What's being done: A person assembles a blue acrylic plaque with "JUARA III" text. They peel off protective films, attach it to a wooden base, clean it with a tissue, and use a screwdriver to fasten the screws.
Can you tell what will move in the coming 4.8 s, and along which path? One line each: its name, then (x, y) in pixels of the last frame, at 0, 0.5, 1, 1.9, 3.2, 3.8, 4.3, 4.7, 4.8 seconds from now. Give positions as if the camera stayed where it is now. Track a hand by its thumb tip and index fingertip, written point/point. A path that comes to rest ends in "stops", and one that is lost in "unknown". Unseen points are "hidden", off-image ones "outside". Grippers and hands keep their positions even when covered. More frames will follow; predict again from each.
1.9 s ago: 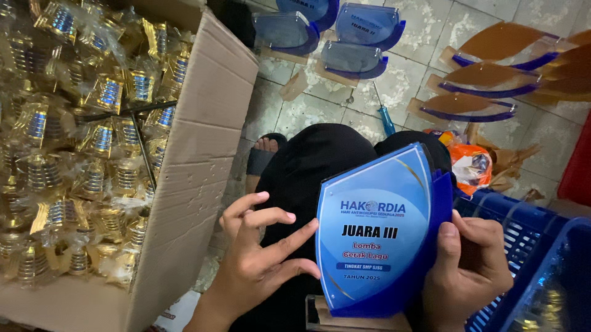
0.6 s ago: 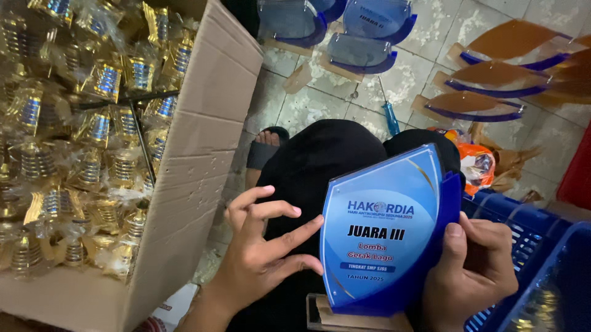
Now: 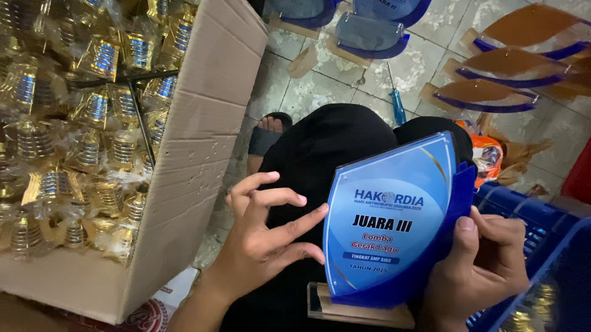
blue JUARA III plaque on wooden base: (383, 233) (383, 232) (382, 232) (381, 234) outside outside outside outside outside
clear acrylic cover with blue trim: (398, 225) (398, 224) (397, 224) (395, 226) outside (372, 331) (386, 330) outside outside
left hand: (326, 258)/(324, 213) (325, 258)/(324, 212) (325, 255)/(322, 214) (326, 259)/(326, 221) (360, 316)/(350, 288) (347, 317)/(342, 296) outside/(358, 319) outside/(520, 291) outside/(521, 296)
right hand: (469, 218)/(470, 220) (468, 218)/(468, 219) (467, 217)/(467, 223) (459, 213)/(463, 204) outside/(500, 316) (426, 282)/(416, 265) (430, 306)/(442, 265) unknown

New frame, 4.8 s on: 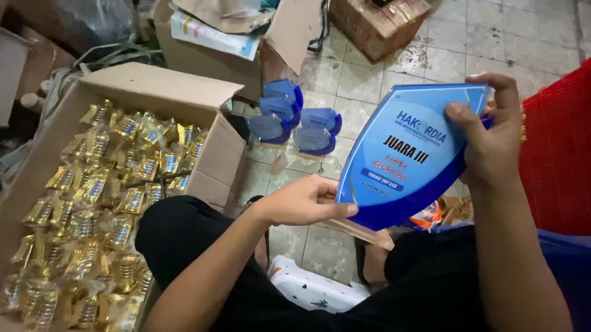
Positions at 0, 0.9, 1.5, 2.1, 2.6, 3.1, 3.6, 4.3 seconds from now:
blue JUARA III plaque on wooden base: (404, 160) (398, 148) (374, 138) (364, 129) (374, 130) (370, 182) (330, 184) (320, 196)
clear acrylic cover with blue trim: (413, 154) (404, 143) (379, 135) (369, 126) (384, 127) (379, 176) (337, 179) (330, 190)
left hand: (357, 212)/(373, 205) (342, 191)/(335, 162) (328, 175)/(322, 167) (321, 170)/(305, 164) (330, 171)/(335, 156) (337, 195)/(349, 190) (314, 197)/(321, 203) (295, 217)/(283, 237)
right hand: (450, 106)/(472, 84) (438, 106)/(456, 88) (418, 108)/(431, 99) (420, 112)/(418, 104) (403, 127)/(433, 103) (401, 170)/(409, 142) (357, 160)/(371, 151) (357, 171)/(367, 165)

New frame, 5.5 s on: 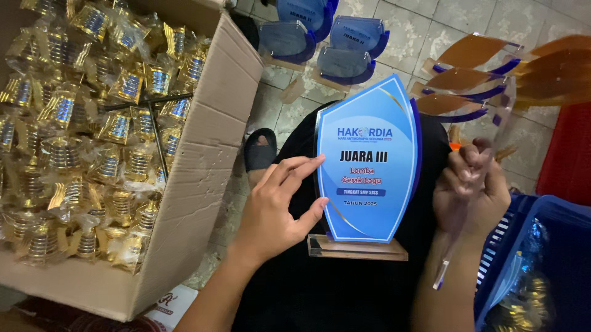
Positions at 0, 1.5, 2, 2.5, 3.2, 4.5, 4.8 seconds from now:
clear acrylic cover with blue trim: (480, 180) (491, 179) (493, 180) stops
right hand: (490, 159)/(485, 143) (493, 156)/(487, 148) (494, 156)/(487, 156) (493, 157)/(485, 160) (492, 158)/(487, 154) (493, 159)/(486, 150) (490, 159)/(486, 159)

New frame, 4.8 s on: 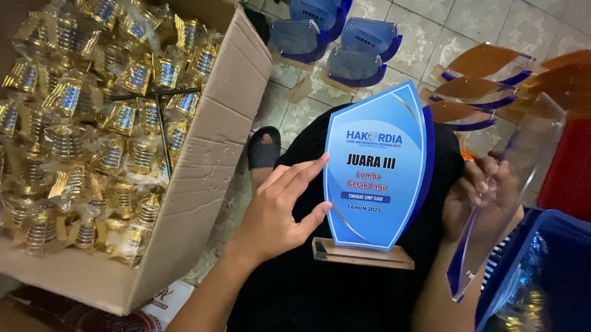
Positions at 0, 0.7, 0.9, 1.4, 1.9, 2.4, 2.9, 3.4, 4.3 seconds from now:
clear acrylic cover with blue trim: (507, 193) (508, 192) (507, 192) (508, 193) (509, 193) (509, 192) (509, 192) (511, 192) (469, 204)
right hand: (503, 169)/(498, 169) (503, 169)/(499, 167) (502, 168)/(500, 167) (506, 179)/(499, 164) (503, 170)/(498, 169) (504, 168)/(500, 169) (503, 169)/(500, 170) (506, 168)/(499, 168) (505, 172)/(498, 154)

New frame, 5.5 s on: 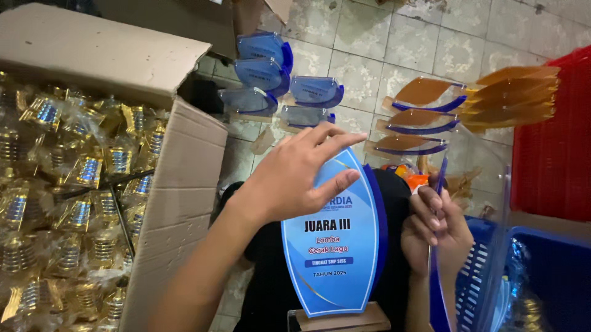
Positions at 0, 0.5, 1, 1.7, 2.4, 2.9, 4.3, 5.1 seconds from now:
blue JUARA III plaque on wooden base: (331, 236) (333, 234) (332, 235) (330, 235) (328, 230) (325, 227) stops
clear acrylic cover with blue trim: (469, 235) (471, 233) (471, 230) (447, 230) (416, 237) (403, 235) (397, 236) (399, 243)
left hand: (356, 174)/(365, 136) (346, 174)/(360, 147) (345, 174)/(354, 145) (283, 155)/(295, 143) (305, 257)/(286, 206) stops
right hand: (445, 195)/(436, 177) (445, 194)/(436, 176) (444, 194)/(438, 174) (438, 198)/(415, 195) (425, 222)/(419, 207) (417, 218)/(412, 206) stops

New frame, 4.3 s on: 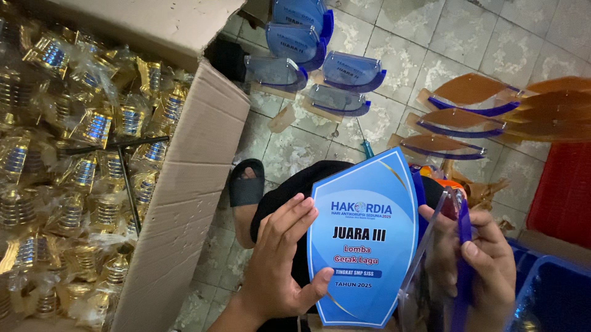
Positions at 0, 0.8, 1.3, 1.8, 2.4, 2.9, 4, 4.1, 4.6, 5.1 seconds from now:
clear acrylic cover with blue trim: (438, 264) (438, 271) (439, 268) (446, 256) (392, 254) (381, 245) (376, 237) stops
left hand: (330, 271)/(314, 211) (331, 273)/(313, 211) (324, 279)/(310, 211) (296, 319)/(302, 256) (314, 307)/(315, 273) (303, 284)/(310, 254) (301, 296)/(308, 255) (302, 294)/(307, 254) (313, 288)/(307, 253) (316, 289)/(307, 252)
right hand: (466, 249)/(460, 226) (466, 246)/(460, 228) (465, 245)/(460, 224) (490, 242)/(484, 226) (454, 238)/(462, 212) (443, 227)/(453, 204) (435, 222)/(445, 199) (434, 221)/(443, 200) stops

